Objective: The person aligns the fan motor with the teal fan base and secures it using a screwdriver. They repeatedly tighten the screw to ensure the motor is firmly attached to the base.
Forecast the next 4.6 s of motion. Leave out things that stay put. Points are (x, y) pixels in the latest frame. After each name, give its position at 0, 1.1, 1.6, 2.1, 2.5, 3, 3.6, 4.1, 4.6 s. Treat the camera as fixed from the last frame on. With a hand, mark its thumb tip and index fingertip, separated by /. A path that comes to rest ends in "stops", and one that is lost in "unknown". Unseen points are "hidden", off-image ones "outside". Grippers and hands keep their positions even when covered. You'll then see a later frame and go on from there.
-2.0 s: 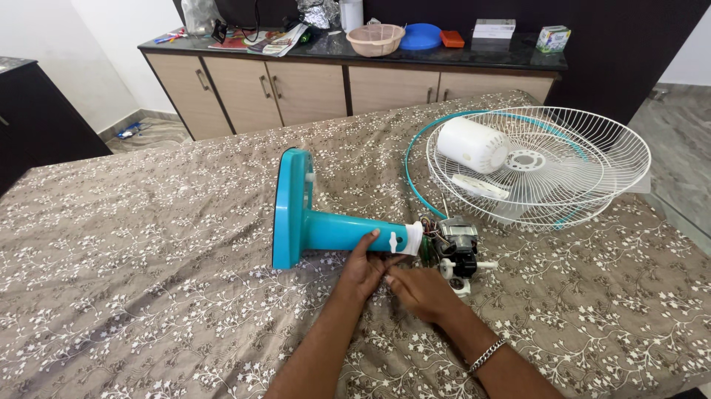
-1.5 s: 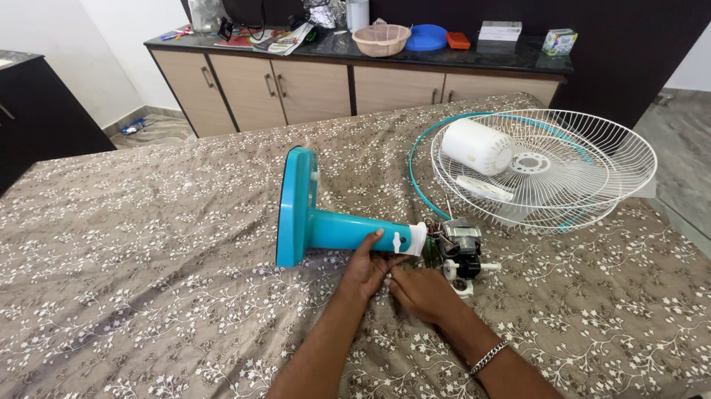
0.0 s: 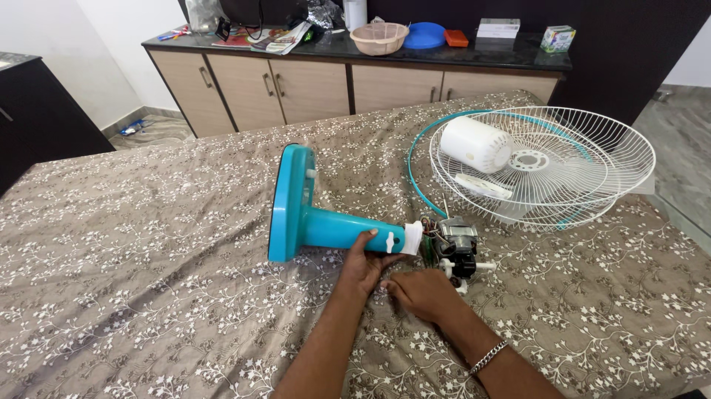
right hand: (387, 285)/(395, 285) (387, 283)/(396, 281) (387, 287)/(400, 282) (390, 285)/(399, 279) (406, 267)/(405, 243) (409, 253)/(411, 245) (406, 245)/(410, 240) (373, 291)/(381, 277) (384, 291)/(385, 276)

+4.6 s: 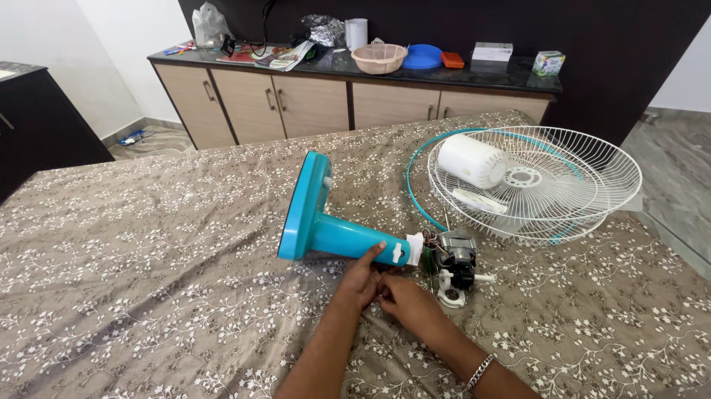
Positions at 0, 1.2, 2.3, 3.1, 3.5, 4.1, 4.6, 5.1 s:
teal fan base: (321, 228) (334, 209) (316, 205) (302, 210) (281, 235) (272, 240) stops
metal fan motor: (457, 254) (452, 261) (433, 242) (420, 253) (409, 265) (411, 262) (407, 260) (398, 272)
left hand: (381, 245)/(383, 244) (391, 254)/(374, 240) (371, 235)/(366, 228) (374, 250)/(362, 236) (368, 254)/(359, 237) (361, 255)/(353, 240) (340, 235)/(349, 235) (349, 230)/(352, 229)
right hand: (382, 304)/(383, 289) (445, 247)/(475, 239) (417, 264)/(449, 247) (410, 276)/(439, 268) (405, 290)/(430, 279) (400, 284)/(432, 266) (403, 284)/(424, 268) (405, 298)/(424, 285)

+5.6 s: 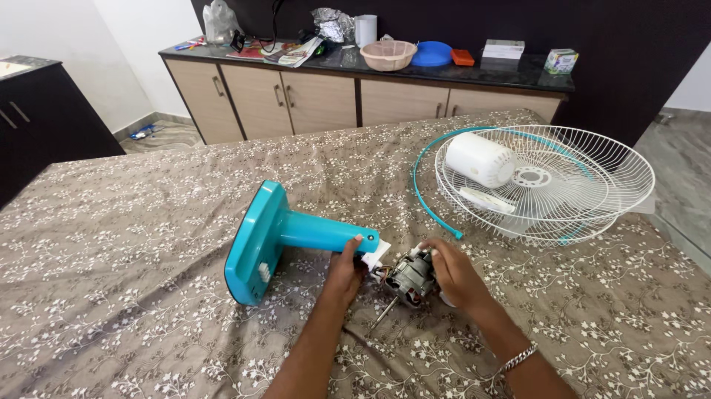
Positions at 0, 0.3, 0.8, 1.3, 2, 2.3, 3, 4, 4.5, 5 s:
right hand: (435, 253)/(423, 248) (393, 235)/(396, 229) (375, 239)/(370, 230) (379, 243)/(380, 236) (373, 243)/(373, 236) (370, 241)/(370, 234) (371, 243)/(372, 233) (365, 243)/(364, 227) (368, 241)/(367, 226) (364, 246)/(362, 231)

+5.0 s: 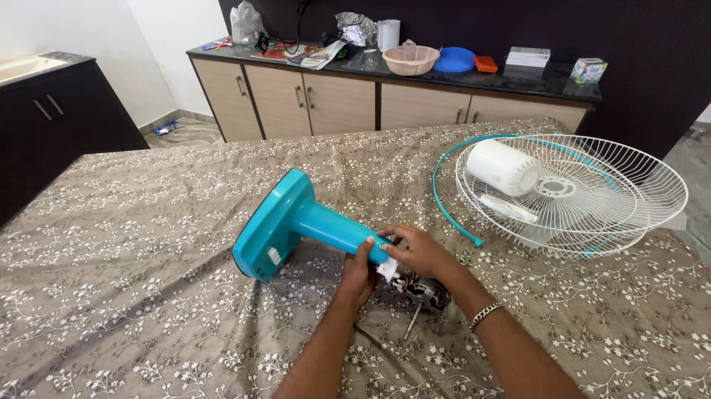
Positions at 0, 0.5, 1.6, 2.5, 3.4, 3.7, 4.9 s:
metal fan motor: (427, 294) (427, 294) (427, 294) (427, 294) (422, 295) (424, 286) (425, 264)
left hand: (369, 241)/(370, 238) (367, 241)/(369, 236) (365, 242)/(370, 237) (366, 241)/(371, 236) (365, 240)/(368, 239) (365, 242)/(368, 236) (341, 237)/(352, 229)
right hand: (382, 250)/(380, 235) (380, 254)/(379, 239) (377, 254)/(376, 236) (376, 253)/(375, 235) (395, 294)/(395, 272) (408, 334)/(394, 318) (450, 224)/(433, 237)

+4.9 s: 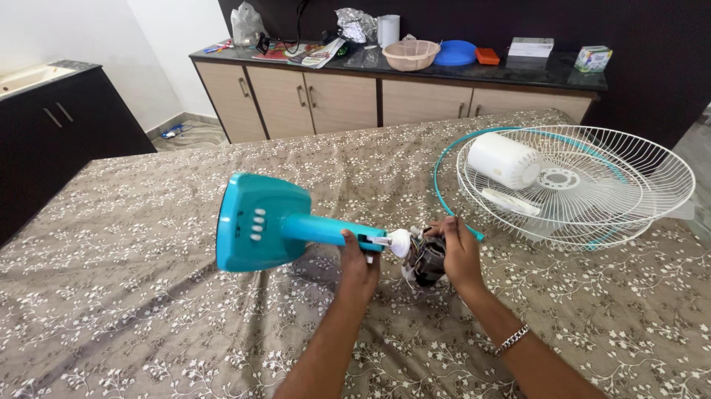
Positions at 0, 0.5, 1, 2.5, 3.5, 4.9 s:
left hand: (344, 234)/(355, 226) (346, 226)/(319, 242) (345, 233)/(333, 233) (359, 245)/(353, 241) (345, 243)/(353, 234) (339, 245)/(355, 236)
right hand: (452, 219)/(436, 232) (428, 206)/(421, 225) (405, 212)/(419, 228) (410, 238)/(417, 244) (364, 268)/(356, 247) (360, 253)/(360, 242)

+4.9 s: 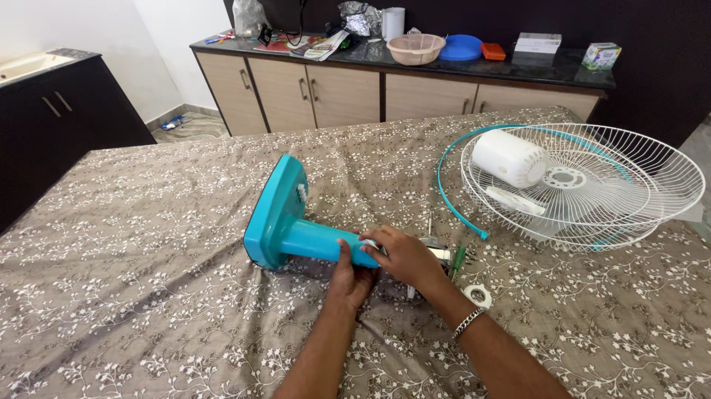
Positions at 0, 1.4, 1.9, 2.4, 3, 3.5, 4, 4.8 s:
teal fan base: (295, 233) (303, 219) stops
green-handled screwdriver: (459, 258) (459, 258) (459, 258) (459, 258) (459, 258) (459, 258) (459, 250) (457, 226)
left hand: (340, 241)/(356, 232) (356, 235)/(367, 230) (354, 233)/(368, 232) (354, 233)/(368, 230) (362, 236)/(368, 227) stops
right hand: (362, 249)/(362, 238) (381, 255)/(369, 245) (382, 255)/(361, 237) (371, 251)/(367, 231) (384, 232)/(384, 222) (457, 237)/(472, 247) (456, 250)/(464, 248) (441, 224)/(448, 235)

